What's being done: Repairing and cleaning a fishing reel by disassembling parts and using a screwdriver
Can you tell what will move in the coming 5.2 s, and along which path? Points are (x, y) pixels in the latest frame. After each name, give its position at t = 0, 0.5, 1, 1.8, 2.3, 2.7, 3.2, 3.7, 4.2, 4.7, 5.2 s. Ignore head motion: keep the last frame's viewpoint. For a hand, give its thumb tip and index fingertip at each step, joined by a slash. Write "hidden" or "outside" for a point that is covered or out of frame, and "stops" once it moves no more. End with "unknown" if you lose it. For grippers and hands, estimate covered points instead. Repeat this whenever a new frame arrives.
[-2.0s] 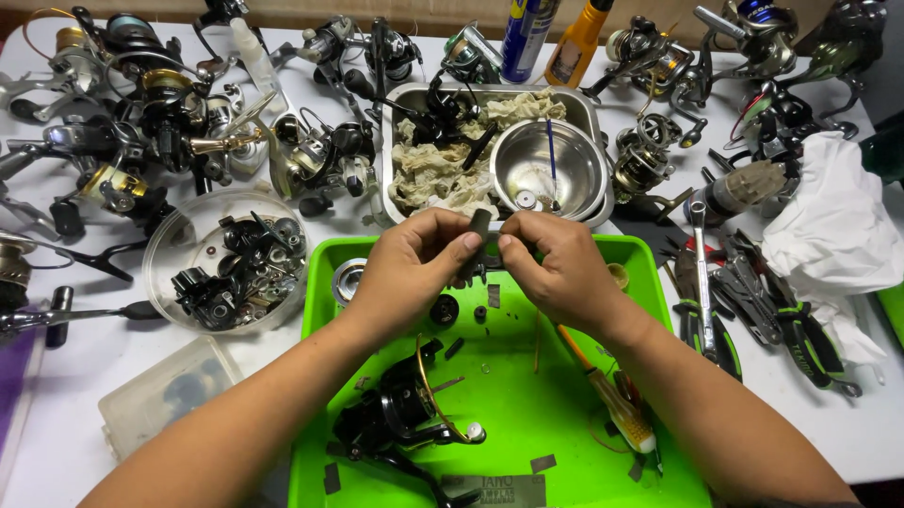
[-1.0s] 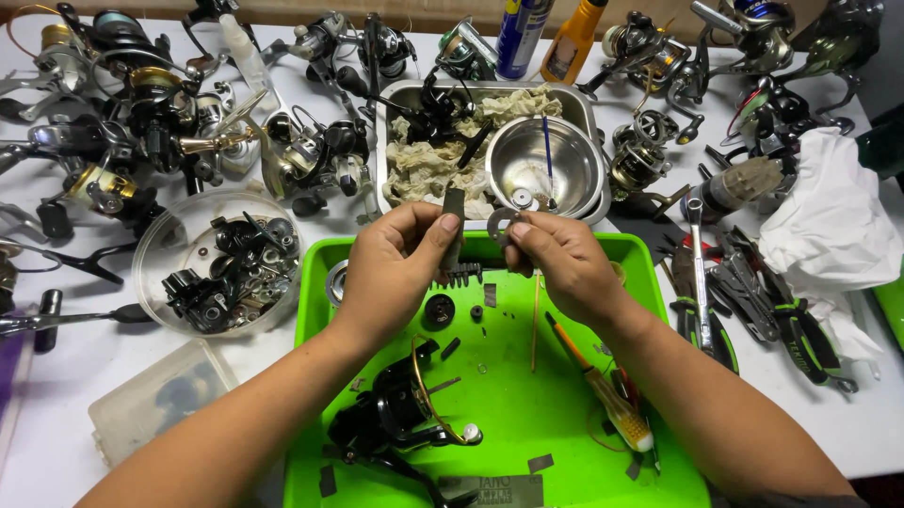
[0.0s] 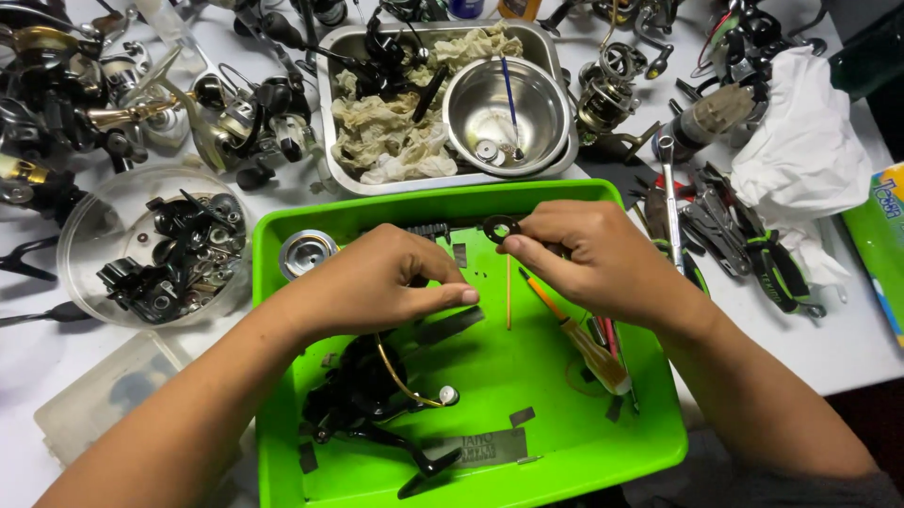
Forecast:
dark round metal washer: (499, 229) (454, 211) (424, 190) (420, 192) (432, 208) (435, 211) (437, 215) (432, 213) (456, 238) (455, 223) (465, 226)
screwdriver with clear amber handle: hidden hidden (616, 336) (616, 336) (616, 336) (614, 338) (612, 342) (638, 317) (779, 236) (579, 146) (574, 180)
left hand: (469, 295)/(472, 304) (445, 217)/(452, 216) (420, 196)/(434, 180) (414, 197)/(423, 189) (430, 212)/(433, 189) (431, 214)/(437, 191) (432, 220)/(440, 199) (428, 213)/(437, 195) (452, 242)/(461, 218) (452, 229)/(462, 216) (456, 238)/(469, 219)
right hand: (511, 234)/(533, 262) (472, 225)/(478, 251) (570, 300)/(549, 251) (641, 290)/(637, 280) (612, 350)/(635, 360) (621, 359)/(644, 380) (622, 354)/(638, 374) (662, 355)/(676, 361) (700, 294)/(718, 266) (494, 202)/(531, 174) (490, 218)/(524, 202)

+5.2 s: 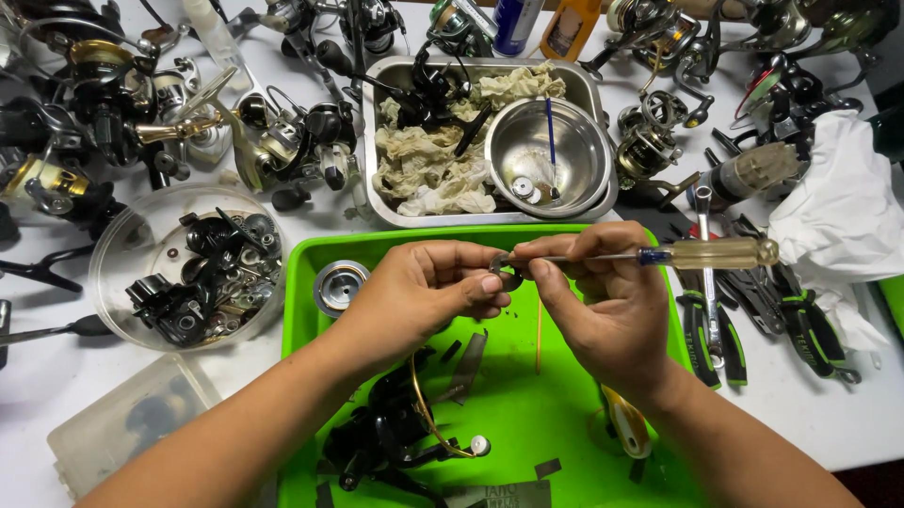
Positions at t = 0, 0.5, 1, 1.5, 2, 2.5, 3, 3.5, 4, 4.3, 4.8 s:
dark round metal washer: (506, 272) (506, 274) (508, 274) (506, 277) (507, 277) (512, 268) (492, 256) stops
screwdriver with clear amber handle: (650, 255) (649, 263) (655, 262) (645, 284) (645, 285) (670, 297) (662, 276) (647, 273) (643, 273) (644, 273) (632, 299)
left hand: (497, 285)/(508, 264) (496, 285)/(505, 270) (498, 285)/(511, 268) (497, 287)/(508, 273) (498, 286)/(509, 273) (501, 279)/(512, 263) (487, 263)/(495, 251) (483, 261)/(491, 243) (473, 257)/(493, 244) (474, 258)/(495, 240) (473, 261)/(491, 235)
right hand: (536, 270)/(576, 259) (533, 272)/(566, 264) (539, 269)/(574, 265) (534, 280)/(559, 286) (532, 277)/(561, 286) (548, 281)/(581, 289) (551, 265)/(578, 266) (542, 265)/(567, 269) (540, 268)/(560, 267) (541, 267)/(563, 265) (526, 285)/(547, 288)

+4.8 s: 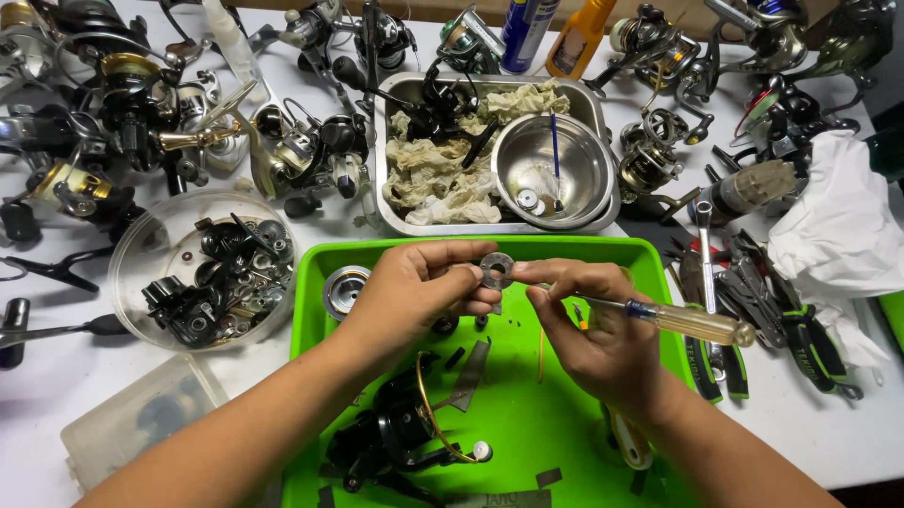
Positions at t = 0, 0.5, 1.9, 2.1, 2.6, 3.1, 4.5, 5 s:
screwdriver with clear amber handle: (636, 309) (624, 320) (663, 289) (662, 290) (658, 294) (656, 294) (661, 281) (657, 285)
left hand: (481, 271)/(497, 246) (481, 273)/(497, 246) (484, 275)/(498, 251) (486, 275)/(500, 250) (484, 279)/(496, 254) (486, 278)/(499, 254) (503, 292)/(503, 241) (507, 296)/(509, 243)
right hand: (532, 295)/(553, 298) (507, 291)/(532, 307) (545, 279)/(561, 275) (543, 281)/(559, 278) (540, 285)/(555, 285) (538, 289)/(555, 289) (545, 275)/(557, 269) (548, 279)/(558, 269)

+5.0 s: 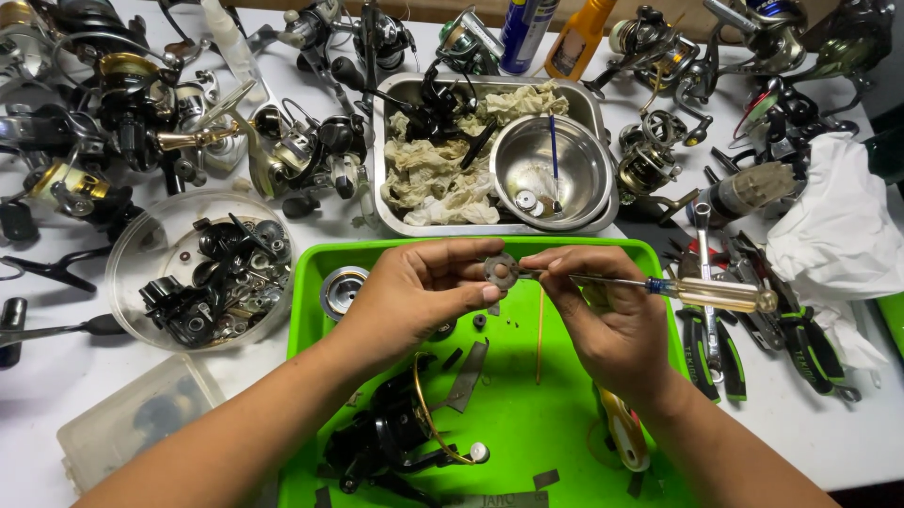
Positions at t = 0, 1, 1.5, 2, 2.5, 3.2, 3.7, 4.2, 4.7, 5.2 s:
dark round metal washer: (500, 271) (510, 282) (510, 284) (515, 292) (510, 284) stops
screwdriver with clear amber handle: (654, 285) (637, 334) (645, 304) (630, 271) (674, 238) (640, 274) (646, 254) (655, 269) (663, 277) (663, 289)
left hand: (504, 296)/(507, 242) (504, 304)/(509, 254) (504, 306)/(507, 256) (513, 320)/(519, 269) (502, 307)/(507, 255) (505, 304)/(511, 255) (505, 302)/(509, 255) (503, 299)/(508, 253) (509, 305)/(512, 257) (509, 305)/(512, 257)
right hand: (545, 279)/(555, 269) (514, 304)/(534, 308) (523, 297)/(528, 286) (527, 300)/(533, 286) (573, 275)/(599, 219) (540, 285)/(553, 271) (542, 276)/(549, 261) (543, 279)/(553, 269) (551, 281)/(564, 273) (552, 284)/(565, 279)

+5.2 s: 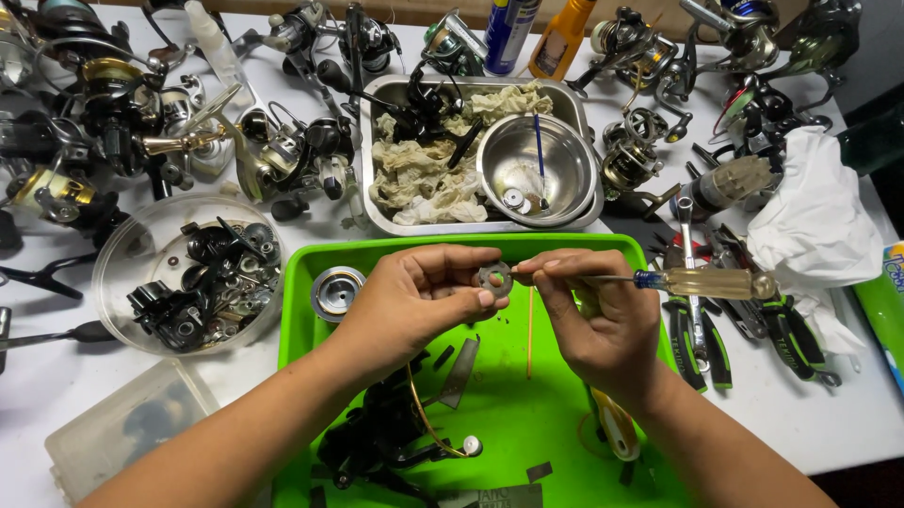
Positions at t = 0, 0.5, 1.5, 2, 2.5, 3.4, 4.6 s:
dark round metal washer: (494, 278) (493, 279) (496, 277) (497, 278) (494, 275) (492, 272) (470, 243)
screwdriver with clear amber handle: (646, 279) (637, 270) (646, 281) (646, 285) (639, 313) (647, 304) (658, 287)
left hand: (498, 299)/(500, 253) (496, 300)/(500, 254) (498, 300)/(499, 253) (500, 302)/(503, 252) (498, 296)/(499, 245) (492, 293)/(495, 243) (468, 265)/(474, 219)
right hand: (539, 278)/(552, 273) (534, 279)/(541, 273) (535, 277)/(549, 271) (537, 283)/(548, 277) (528, 283)/(544, 282) (534, 280)/(543, 278) (607, 339)/(595, 307)

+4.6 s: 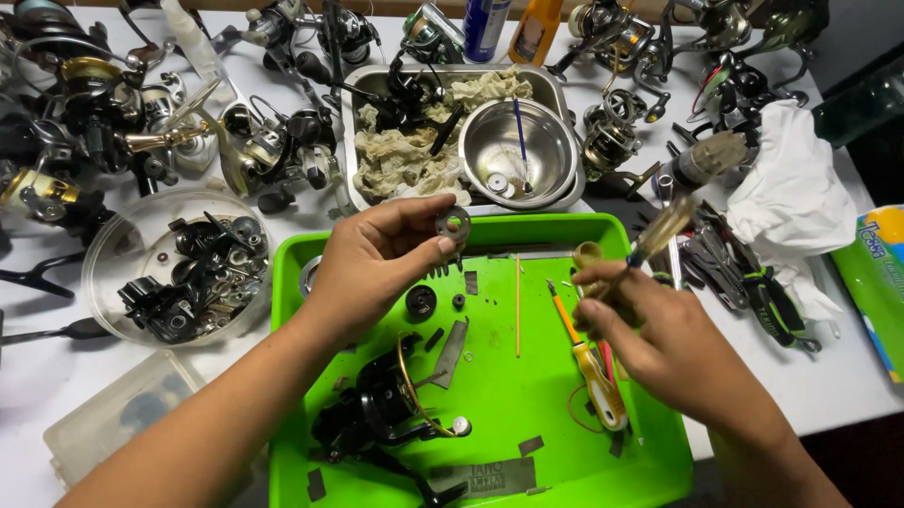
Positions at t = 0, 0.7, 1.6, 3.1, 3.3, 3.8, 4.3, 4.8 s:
dark round metal washer: (452, 224) (432, 203) (392, 171) (414, 188) (419, 193) (412, 188) (406, 184) (383, 170)
screwdriver with clear amber handle: (636, 260) (740, 307) hidden hidden hidden hidden hidden hidden
crumpled stained tissue piece: (429, 190) (429, 190) (429, 190) (431, 223) (437, 219) (430, 218) (427, 219) (418, 185)
left hand: (450, 246)/(455, 201) (432, 228)/(430, 178) (397, 194)/(383, 147) (410, 203)/(415, 164) (410, 207)/(418, 169) (403, 197)/(404, 162) (407, 194)/(402, 163) (374, 173)/(370, 151)
right hand: (589, 312)/(577, 283) (728, 369)/(737, 363) (524, 207)/(519, 193) (426, 188)/(418, 178) (424, 191)/(413, 185) (424, 187)/(415, 182) (412, 193)/(404, 176) (440, 155)/(419, 142)

